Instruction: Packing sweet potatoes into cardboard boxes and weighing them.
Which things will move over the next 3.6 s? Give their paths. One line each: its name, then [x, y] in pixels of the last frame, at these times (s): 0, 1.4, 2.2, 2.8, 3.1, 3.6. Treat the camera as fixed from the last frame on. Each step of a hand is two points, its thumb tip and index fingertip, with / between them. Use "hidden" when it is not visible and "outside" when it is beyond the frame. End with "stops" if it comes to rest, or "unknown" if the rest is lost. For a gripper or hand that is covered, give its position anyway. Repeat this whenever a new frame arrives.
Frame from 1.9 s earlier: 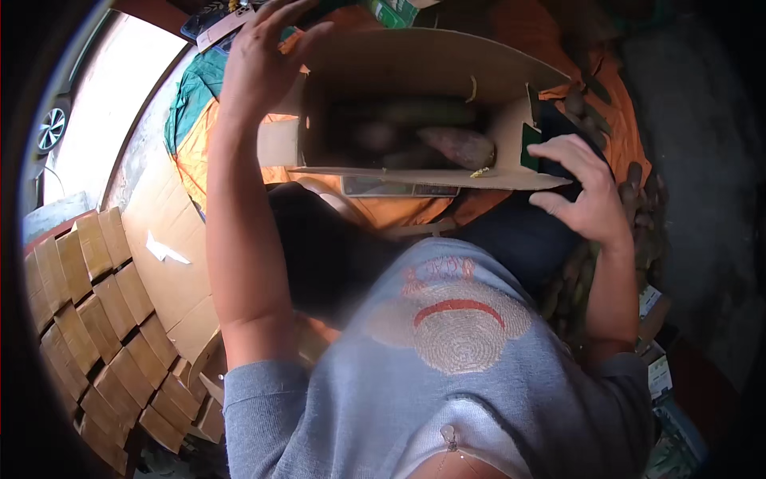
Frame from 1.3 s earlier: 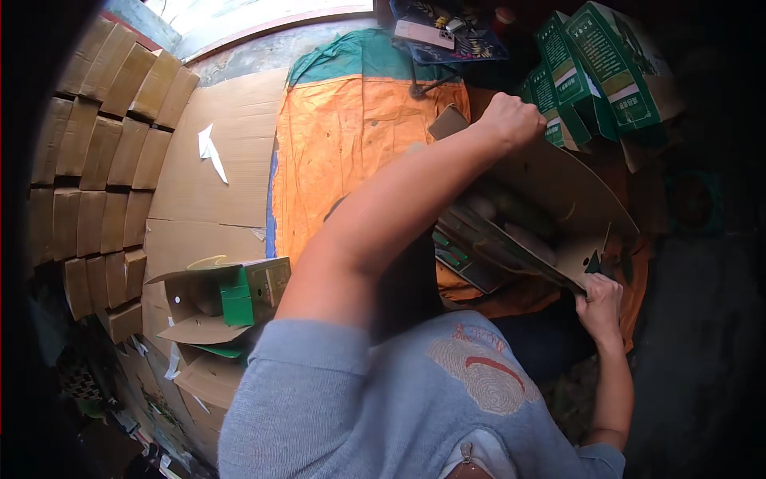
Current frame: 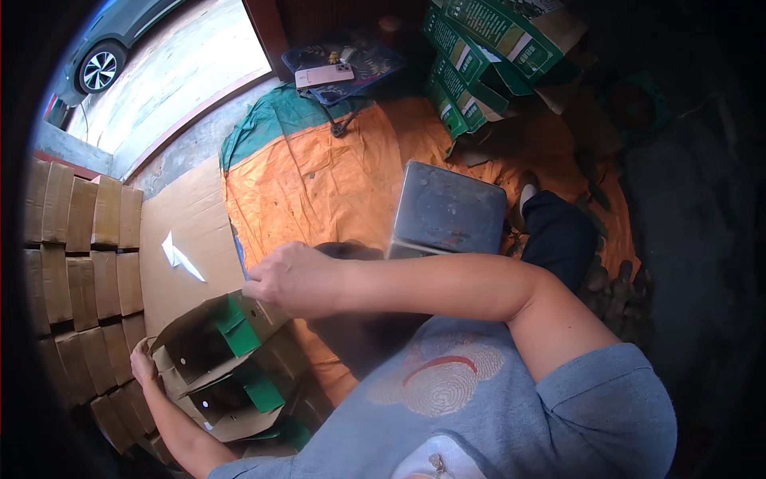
green and white printed cardboard box: [517, 34] [500, 45] [464, 171] [432, 172] [424, 173] [424, 173]
round brown sweet potato: hidden hidden hidden [595, 328] [595, 328] [577, 330]
left hand: [149, 352]/[145, 339] [374, 75]/[376, 52] [381, 114]/[378, 110] [373, 141]/[377, 126] [375, 137]/[378, 125] [304, 161]/[302, 145]
right hand: [275, 293]/[261, 289] [569, 47]/[569, 39] [533, 231]/[526, 222] [614, 265]/[619, 258] [570, 301]/[578, 295] [565, 330]/[578, 335]

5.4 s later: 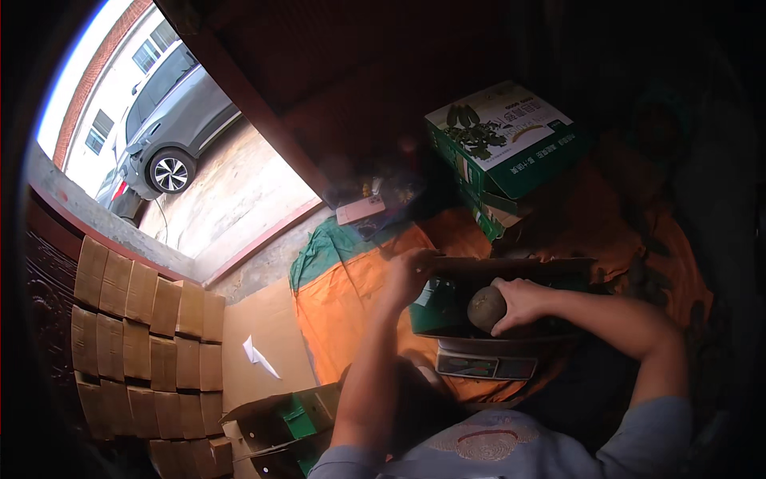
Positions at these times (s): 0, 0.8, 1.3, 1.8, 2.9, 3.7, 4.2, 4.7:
plump brown sweet potato: [641, 310] [641, 310] [641, 310] [641, 310] [646, 315] hidden hidden [626, 272]
left hand: [435, 263]/[436, 254] [432, 266]/[434, 259] [431, 265]/[434, 259] [406, 269]/[392, 241] [347, 315]/[337, 304] [361, 310]/[358, 297] [402, 274]/[399, 249] [446, 259]/[441, 235]
right hand: [499, 335]/[500, 289] [426, 312]/[418, 292] [570, 291]/[560, 267] [612, 374]/[616, 369] [632, 313]/[641, 324] [580, 400]/[601, 389] [637, 368]/[657, 355] [618, 308]/[633, 242]

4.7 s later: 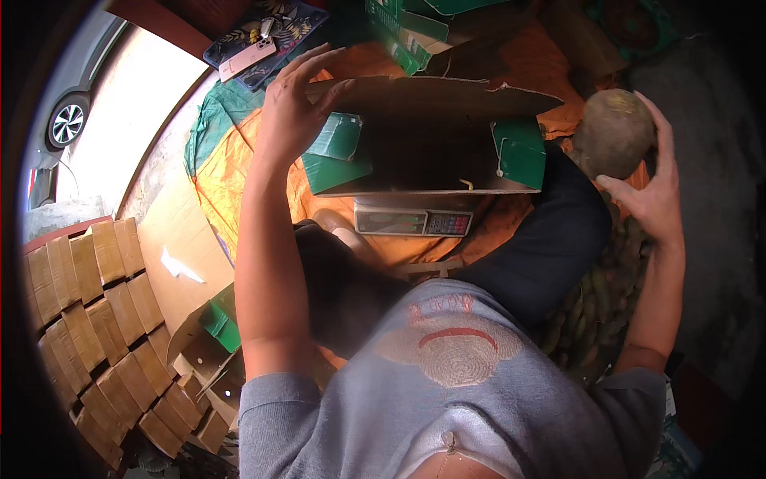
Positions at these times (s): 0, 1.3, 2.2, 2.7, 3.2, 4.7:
pale tapered sweet potato: [584, 162] [584, 162] [584, 162] [584, 160] [588, 191] [513, 132]
left hand: [347, 81]/[339, 50] [344, 95]/[348, 79] [223, 133]/[223, 127] [241, 173]/[235, 163] [249, 168]/[244, 162] [341, 92]/[344, 79]
right hand: [604, 176]/[634, 98] [560, 145]/[563, 126] [556, 209]/[566, 205] [570, 165]/[583, 154] [571, 184]/[586, 198] [531, 178]/[519, 109]

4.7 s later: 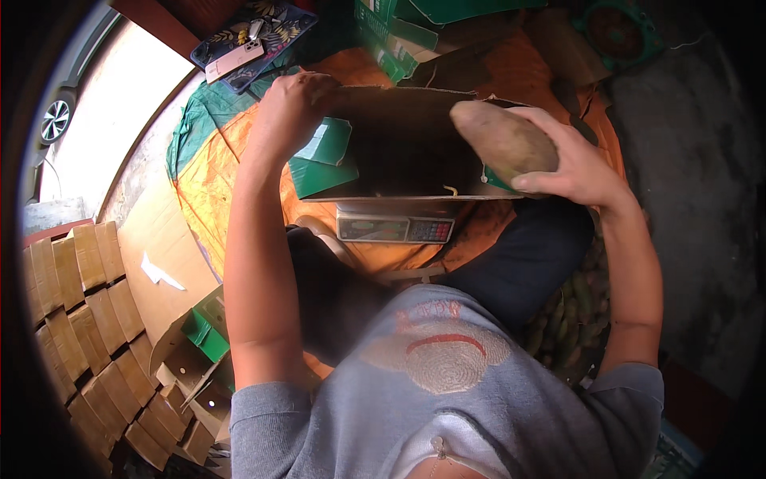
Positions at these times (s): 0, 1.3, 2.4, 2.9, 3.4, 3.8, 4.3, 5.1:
green and white printed cardboard box: [407, 146] [415, 160] stops
pointed brown sweet potato: [563, 146] [563, 146] [560, 146] [543, 185] [606, 182] [680, 184] [439, 170] hidden
left hand: [335, 96]/[338, 82] [321, 71]/[332, 59] [224, 173]/[221, 162] [235, 165]/[230, 156] [225, 157]/[222, 140] [294, 60]/[296, 44] [337, 92]/[339, 73] [329, 102]/[332, 93]
right hand: [521, 185]/[510, 119] [579, 218]/[580, 210] [557, 152]/[575, 155] [543, 189]/[550, 190] [555, 257]/[547, 252] [686, 196]/[680, 180] [461, 190]/[461, 146] [609, 179]/[611, 167]

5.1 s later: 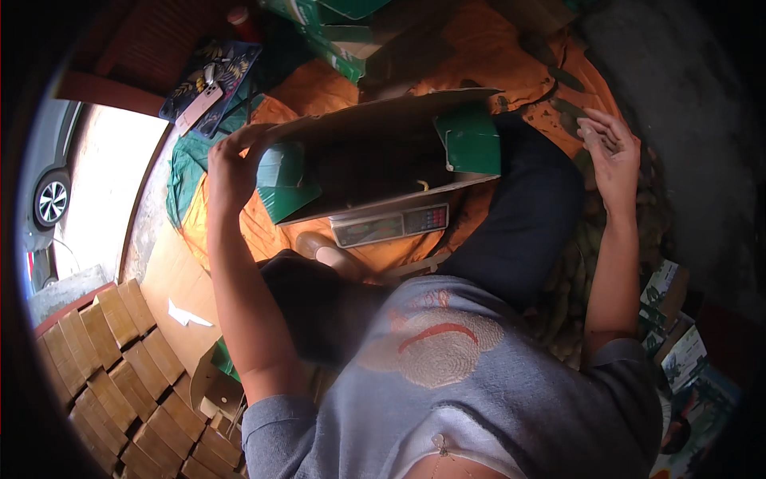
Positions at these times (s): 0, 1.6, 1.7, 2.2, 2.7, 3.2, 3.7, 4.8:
left hand: [266, 136]/[268, 127] [205, 222]/[203, 213] [207, 220]/[204, 212] [222, 204]/[218, 199] [222, 227]/[219, 222] [215, 192]/[210, 175] [278, 118]/[267, 100] [263, 125]/[263, 110]
right hand: [581, 126]/[581, 111] [541, 271]/[553, 269] [541, 271]/[553, 269] [528, 245]/[535, 250] [537, 264]/[534, 270] unknown

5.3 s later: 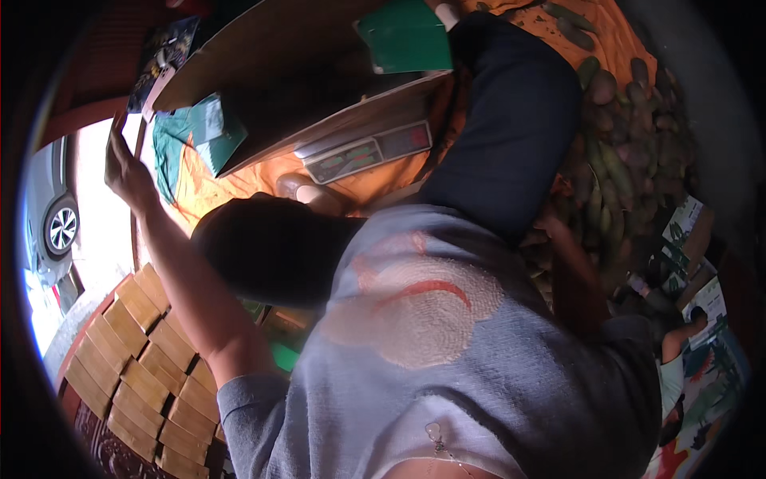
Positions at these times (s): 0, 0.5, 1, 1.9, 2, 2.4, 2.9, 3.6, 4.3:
long green sweet potato with stem: [615, 175] [615, 175] [623, 165] [610, 180] [606, 162] [641, 110] [263, 46] [304, 104] hidden
left hand: [115, 131]/[123, 114] [199, 185]/[201, 175] [180, 187]/[180, 177] [196, 183]/[194, 176] [193, 181]/[190, 173] [211, 125]/[205, 106] [203, 153]/[189, 146] [193, 171]/[177, 145] [213, 136]/[195, 117]
right hand: [522, 188]/[522, 185] [524, 207]/[529, 192] [624, 170]/[635, 166] [605, 178]/[618, 176] [596, 169]/[602, 172] [638, 126]/[640, 121] [384, 46]/outside [325, 78]/[297, 57] [627, 170]/[627, 167]

